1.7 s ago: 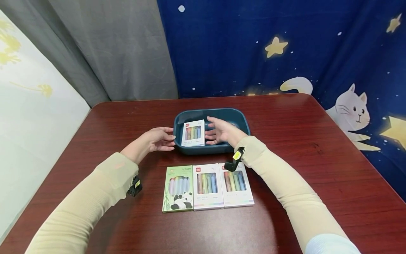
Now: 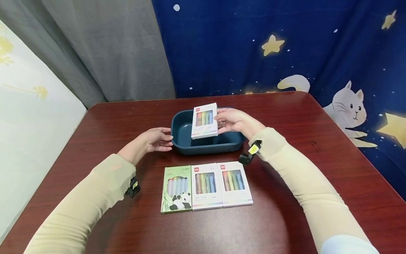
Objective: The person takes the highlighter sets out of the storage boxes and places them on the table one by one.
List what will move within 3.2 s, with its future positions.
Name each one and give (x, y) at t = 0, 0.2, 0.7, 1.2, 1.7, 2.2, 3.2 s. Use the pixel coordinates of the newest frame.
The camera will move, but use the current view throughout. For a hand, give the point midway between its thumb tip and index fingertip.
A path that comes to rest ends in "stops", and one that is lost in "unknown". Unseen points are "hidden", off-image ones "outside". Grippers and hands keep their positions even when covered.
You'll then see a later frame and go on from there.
white box of colored highlighters: (204, 121) (212, 119) (235, 123) (261, 136) (268, 161) (264, 176) (263, 180)
right hand: (209, 115) (217, 113) (240, 116) (265, 129) (271, 154) (269, 168) (267, 174)

